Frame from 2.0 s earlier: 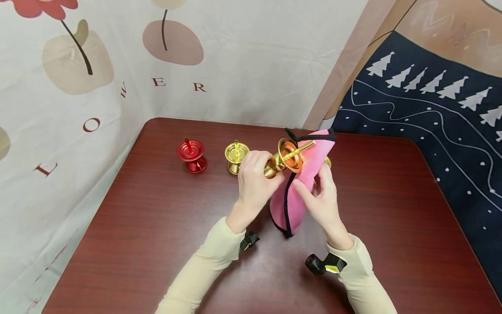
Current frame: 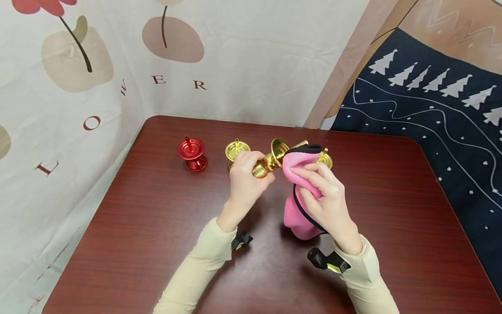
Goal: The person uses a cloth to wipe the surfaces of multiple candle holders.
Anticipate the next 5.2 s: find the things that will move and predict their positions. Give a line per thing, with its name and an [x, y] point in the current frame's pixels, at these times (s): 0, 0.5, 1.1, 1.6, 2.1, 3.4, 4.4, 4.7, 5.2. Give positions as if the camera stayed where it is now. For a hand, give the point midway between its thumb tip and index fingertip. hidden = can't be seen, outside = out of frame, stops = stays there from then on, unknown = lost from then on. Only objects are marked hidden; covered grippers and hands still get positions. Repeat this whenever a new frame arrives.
pink cloth with black trim: [300, 190] [307, 188] [313, 192] [313, 197] [288, 204] [293, 197] [291, 197] [295, 198] [290, 200]
gold candle holder: [273, 160] [284, 176] [284, 177] [275, 167] [281, 160] [284, 148] [289, 152] [282, 148] [287, 153]
left hand: [261, 167] [272, 184] [273, 183] [266, 175] [271, 169] [265, 165] [266, 167] [262, 163] [265, 167]
right hand: [292, 177] [301, 163] [302, 165] [305, 172] [291, 167] [293, 172] [290, 166] [292, 171] [288, 168]

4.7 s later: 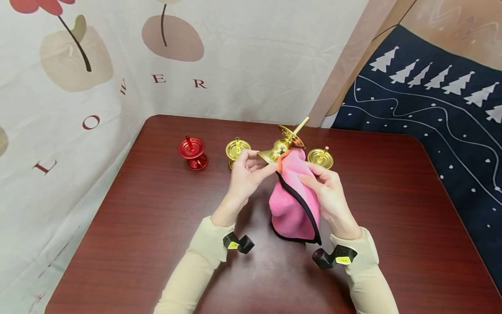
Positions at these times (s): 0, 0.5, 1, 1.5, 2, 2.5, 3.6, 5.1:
pink cloth with black trim: [296, 197] [290, 199] [294, 198] [294, 192] [295, 200] [296, 199] [296, 201] [316, 191]
gold candle holder: [282, 147] [287, 152] [284, 152] [287, 150] [288, 152] [288, 151] [282, 158] [275, 154]
right hand: [292, 170] [289, 167] [290, 170] [287, 172] [291, 171] [294, 170] [289, 178] [328, 166]

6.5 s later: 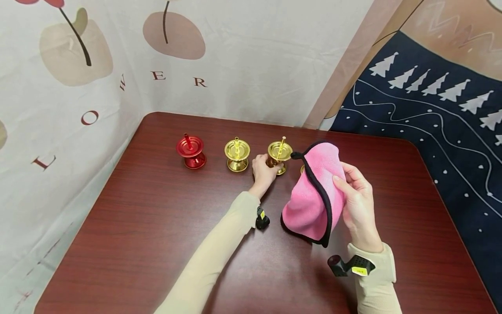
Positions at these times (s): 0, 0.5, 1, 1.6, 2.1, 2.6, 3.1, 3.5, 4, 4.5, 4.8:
pink cloth with black trim: [315, 194] [315, 193] [314, 193] [313, 191] [313, 192] [312, 192] [311, 192] [307, 191] [303, 188] [297, 191] [300, 185]
gold candle holder: [237, 154] [237, 154] [237, 154] [237, 154] [237, 154] [237, 154] [237, 155] [241, 160] [255, 167] [268, 170] [269, 169]
left hand: [272, 164] [271, 164] [266, 164] [240, 168] [228, 161] [230, 162] [231, 160] [234, 164] [247, 171] [258, 174] [259, 174]
right hand: [328, 169] [329, 169] [328, 169] [327, 167] [326, 167] [325, 167] [325, 168] [323, 166] [322, 162] [305, 161] [302, 167]

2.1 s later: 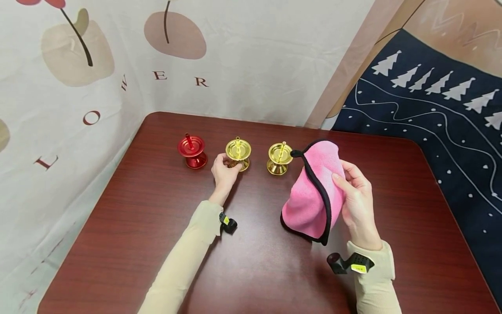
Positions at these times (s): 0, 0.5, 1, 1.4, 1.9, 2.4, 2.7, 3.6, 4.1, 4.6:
pink cloth with black trim: [314, 192] [313, 192] [312, 193] [308, 191] [304, 188] [298, 191] [301, 185] [294, 189] [309, 179] [292, 184]
gold candle holder: [238, 154] [238, 154] [238, 155] [242, 159] [256, 167] [269, 170] [269, 169] [273, 173] [274, 170] [273, 167]
left hand: [229, 161] [231, 161] [232, 160] [235, 164] [248, 171] [259, 174] [259, 174] [266, 174] [262, 174] [263, 171]
right hand: [327, 167] [327, 167] [327, 168] [324, 166] [323, 162] [306, 161] [303, 167] [294, 167] [314, 159] [295, 164]

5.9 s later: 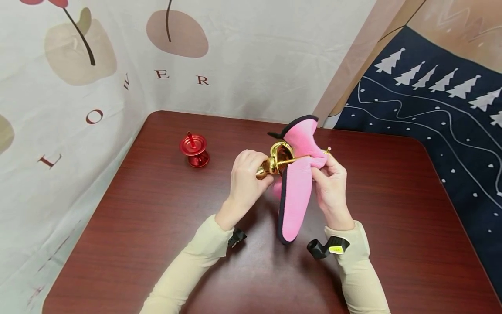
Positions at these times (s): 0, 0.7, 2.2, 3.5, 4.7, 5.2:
pink cloth with black trim: [298, 178] [286, 180] [296, 187] [303, 175] [281, 204] [282, 202]
gold candle holder: [274, 165] [274, 157] [280, 162] [279, 171] [281, 160] [287, 157]
right hand: [304, 160] [288, 165] [288, 171] [297, 165] [292, 167] [296, 166]

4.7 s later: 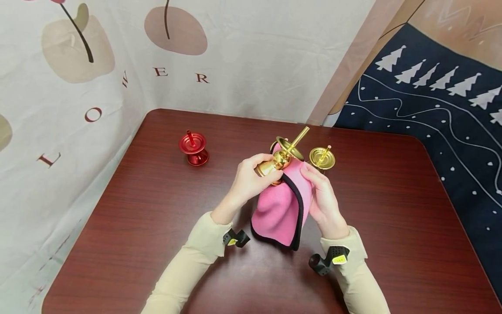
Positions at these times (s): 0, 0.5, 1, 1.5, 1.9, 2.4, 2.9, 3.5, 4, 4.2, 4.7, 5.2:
pink cloth with black trim: [281, 202] [282, 200] [283, 193] [283, 192] [284, 191] [284, 190] [281, 201] [287, 189] [284, 170] [286, 176] [285, 191] [282, 206]
gold candle holder: [282, 159] [288, 156] [292, 152] [292, 152] [294, 150] [293, 150] [281, 146] [272, 146] [272, 148] [272, 146] [283, 153] [281, 153]
left hand: [270, 167] [272, 169] [270, 164] [270, 163] [271, 161] [270, 160] [262, 159] [252, 156] [249, 158] [247, 156] [252, 160] [256, 160]
right hand: [292, 166] [297, 165] [300, 164] [298, 162] [299, 161] [297, 160] [287, 167] stops

